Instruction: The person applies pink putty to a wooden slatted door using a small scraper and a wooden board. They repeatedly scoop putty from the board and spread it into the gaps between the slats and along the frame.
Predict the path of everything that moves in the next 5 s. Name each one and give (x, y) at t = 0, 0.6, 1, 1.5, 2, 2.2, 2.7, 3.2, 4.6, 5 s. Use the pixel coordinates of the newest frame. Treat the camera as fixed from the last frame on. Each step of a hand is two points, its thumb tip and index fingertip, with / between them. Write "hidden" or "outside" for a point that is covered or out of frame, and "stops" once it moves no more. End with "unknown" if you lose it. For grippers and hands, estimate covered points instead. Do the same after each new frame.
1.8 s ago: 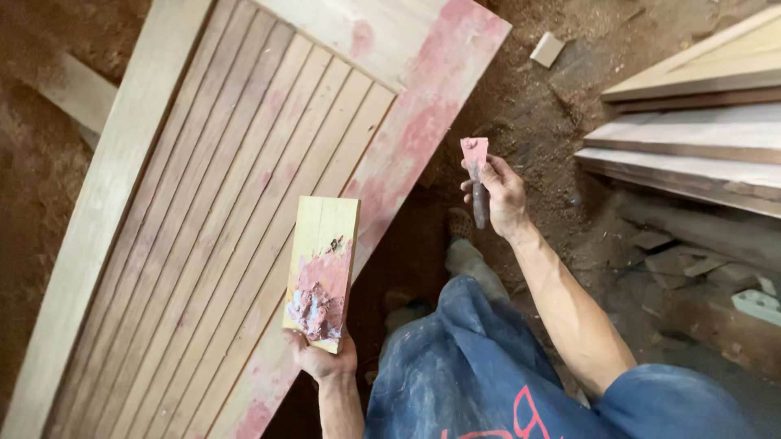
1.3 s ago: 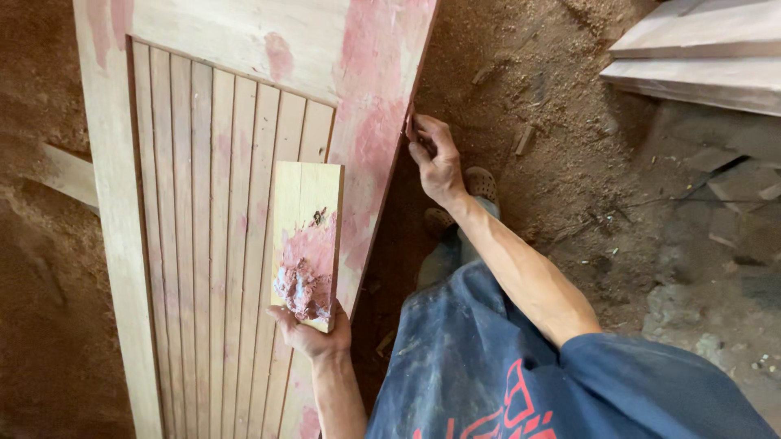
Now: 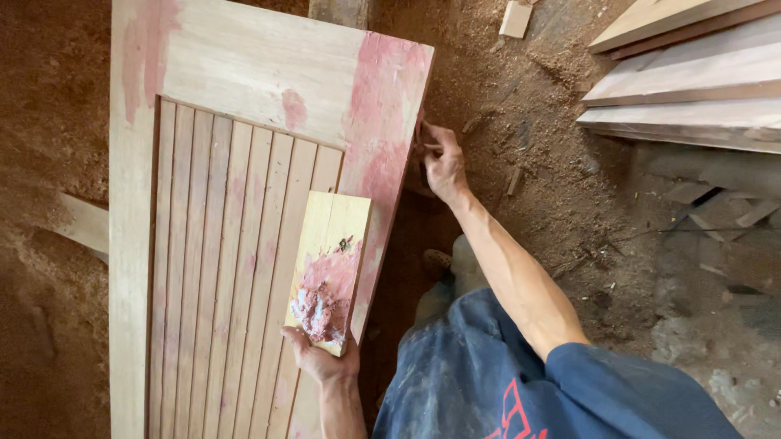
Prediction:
yellow wooden board with pink putty: (328, 271) (320, 270) (317, 271) (297, 273) (266, 308) (274, 320) (267, 319) (256, 330) (223, 390) (213, 409)
small putty scraper with dark handle: (423, 138) (450, 185) (423, 172) (411, 199) (413, 186) (422, 208) (297, 290) (285, 340) (298, 266) (301, 241)
left hand: (284, 329)/(307, 297) (285, 342)/(299, 304) (285, 344)/(298, 304) (263, 339)/(281, 300) (251, 381)/(259, 339) (269, 395)/(273, 353) (280, 392)/(285, 349) (257, 397)/(270, 357) outside/(232, 420) outside
right hand: (424, 150)/(420, 127) (434, 173)/(426, 161) (415, 177)/(403, 160) (392, 188)/(387, 172) (395, 192)/(398, 180) (398, 209)/(397, 199) (314, 303)/(285, 298) (298, 355)/(282, 353) (279, 265)/(283, 252) (280, 238)/(285, 228)

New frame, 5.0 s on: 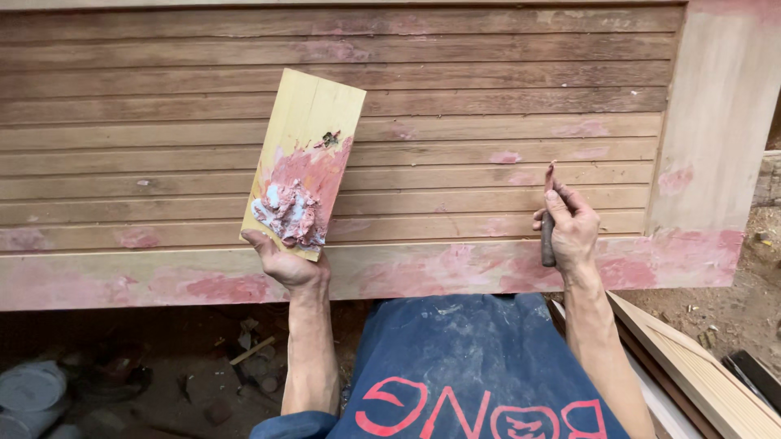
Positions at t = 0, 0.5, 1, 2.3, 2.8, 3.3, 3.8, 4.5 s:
yellow wooden board with pink putty: (304, 163) (373, 187) (352, 190) (286, 186) (300, 172) (312, 170) (313, 184) (280, 219)
small putty scraper with dark handle: (548, 213) (617, 234) (574, 244) (433, 190) (421, 190) (455, 191) (426, 180) (443, 151)
left hand: (240, 233)/(263, 187) (309, 240)/(325, 207) (297, 253)/(312, 213) (223, 244)/(250, 210) (234, 227)/(262, 197) (246, 223)/(274, 193) (255, 241)/(278, 207) (234, 288)/(248, 245)
right hand: (552, 193)/(547, 184) (637, 218)/(627, 210) (561, 243)/(573, 227) (424, 183)/(431, 164) (412, 180)/(414, 167) (445, 180)/(448, 165) (423, 157)/(428, 151) (435, 130)/(429, 120)

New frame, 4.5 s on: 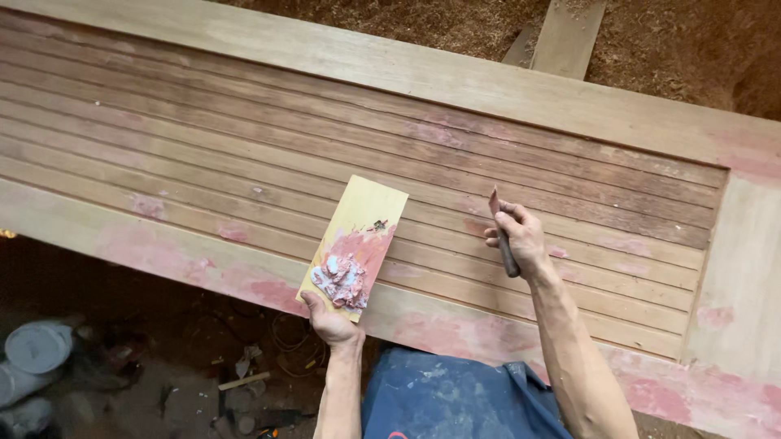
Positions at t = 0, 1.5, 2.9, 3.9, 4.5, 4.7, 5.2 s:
yellow wooden board with pink putty: (353, 246) (348, 188) (345, 188) (337, 180) (359, 214) (342, 218) (290, 173)
small putty scraper with dark handle: (502, 230) (450, 130) (464, 164) (453, 169) (487, 269) (469, 249) (359, 196)
left hand: (300, 291)/(318, 261) (284, 200)/(310, 198) (281, 198)/(307, 197) (279, 186)/(307, 180) (302, 246)/(329, 229) (283, 252)/(309, 233) (225, 193)/(259, 186)
right hand: (499, 211)/(495, 203) (452, 138)/(446, 124) (457, 151)/(469, 141) (430, 163)/(427, 171) (485, 246)/(471, 248) (467, 228)/(453, 228) (353, 194)/(359, 177)

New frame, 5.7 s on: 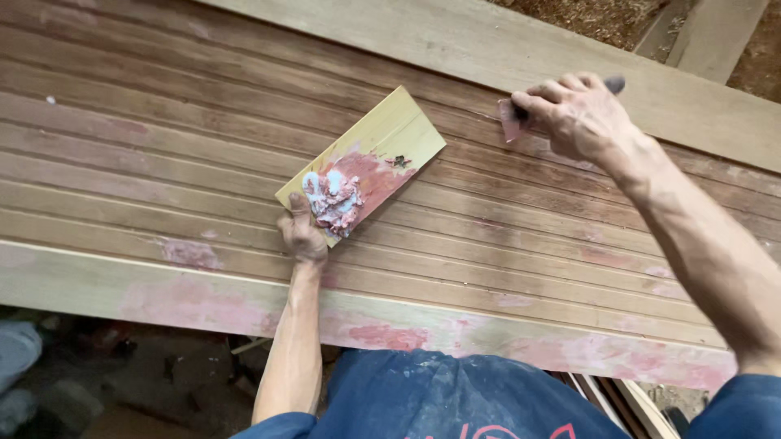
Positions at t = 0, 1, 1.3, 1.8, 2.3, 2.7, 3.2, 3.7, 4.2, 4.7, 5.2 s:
yellow wooden board with pink putty: (362, 165) (363, 163) (364, 164) (363, 164) (365, 169) (366, 163) (328, 173) (166, 151) (179, 143) (191, 159) (156, 222)
small putty scraper with dark handle: (549, 106) (524, 70) (515, 79) (534, 74) (528, 103) (559, 157) (457, 124) (341, 27) (343, 36) (409, 153) (386, 239)
left hand: (292, 196)/(316, 185) (296, 194)/(318, 192) (296, 194)/(319, 193) (295, 194)/(317, 190) (300, 195)/(321, 193) (304, 188)/(325, 195) (256, 204)/(285, 194) (72, 198)/(123, 178) (96, 193)/(140, 178) (120, 202)/(174, 201) (86, 279)/(129, 248)
right hand: (552, 120)/(514, 94) (534, 93)/(490, 88) (520, 99)/(476, 99) (535, 98)/(494, 102) (528, 124)/(501, 118) (551, 174)/(548, 148) (449, 130)/(442, 107) (339, 62)/(316, 69) (331, 61)/(311, 58) (398, 163)/(403, 146) (363, 225)/(365, 209)

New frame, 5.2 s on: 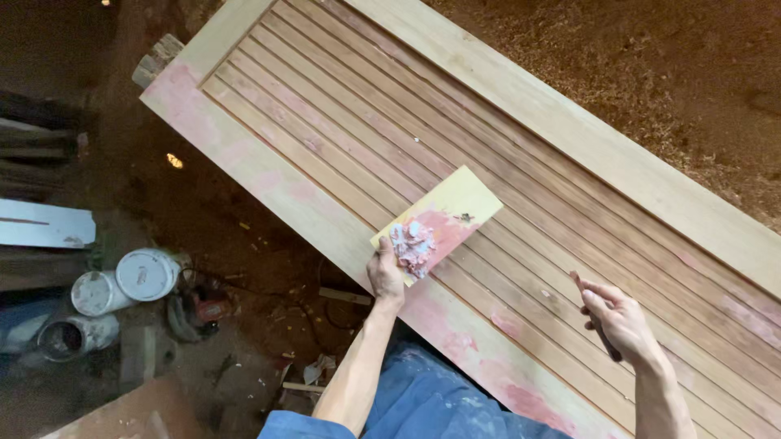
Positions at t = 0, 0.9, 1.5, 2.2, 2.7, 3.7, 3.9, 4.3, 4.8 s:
yellow wooden board with pink putty: (436, 226) (360, 115) (359, 117) (359, 118) (363, 119) (315, 94) (316, 94) (316, 98) (322, 94)
small putty scraper with dark handle: (594, 315) (491, 82) (484, 75) (491, 107) (468, 150) (407, 26) (418, 23) (414, 35) (387, 99)
left hand: (380, 238)/(397, 235) (305, 118)/(324, 128) (305, 121)/(325, 131) (304, 122)/(325, 132) (305, 125)/(328, 133) (267, 113)/(284, 120) (268, 113)/(285, 122) (267, 116)/(284, 123) (273, 114)/(294, 117)
right hand: (583, 295)/(577, 286) (491, 102)/(462, 100) (479, 96)/(452, 96) (481, 108)/(471, 109) (459, 134)/(462, 134) (407, 44)/(385, 48) (416, 40)/(400, 50) (404, 45)/(392, 52) (380, 104)/(381, 91)

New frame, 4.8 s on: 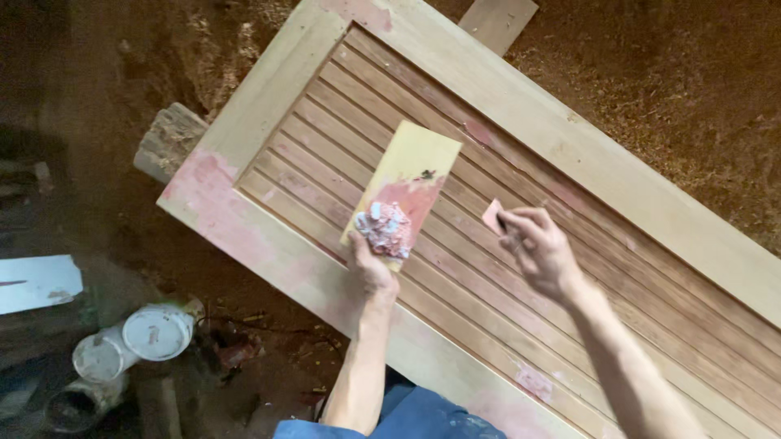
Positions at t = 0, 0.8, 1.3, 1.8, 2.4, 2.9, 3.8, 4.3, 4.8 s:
yellow wooden board with pink putty: (402, 194) (373, 228) (367, 132) (367, 131) (368, 131) (370, 129) stops
small putty scraper with dark handle: (511, 233) (503, 356) (472, 227) (460, 165) (458, 164) (470, 155) (459, 163) stops
left hand: (349, 231)/(364, 217) (303, 300)/(328, 263) (296, 150)/(318, 144) (300, 130)/(320, 141) (302, 133)/(322, 145) (302, 134)/(321, 145) (305, 130)/(323, 138) stops
right hand: (503, 240)/(499, 218) (487, 364)/(501, 340) (470, 212)/(492, 200) (456, 153)/(482, 140) (458, 150)/(474, 143) (466, 130)/(469, 146) (454, 149)/(478, 141) stops

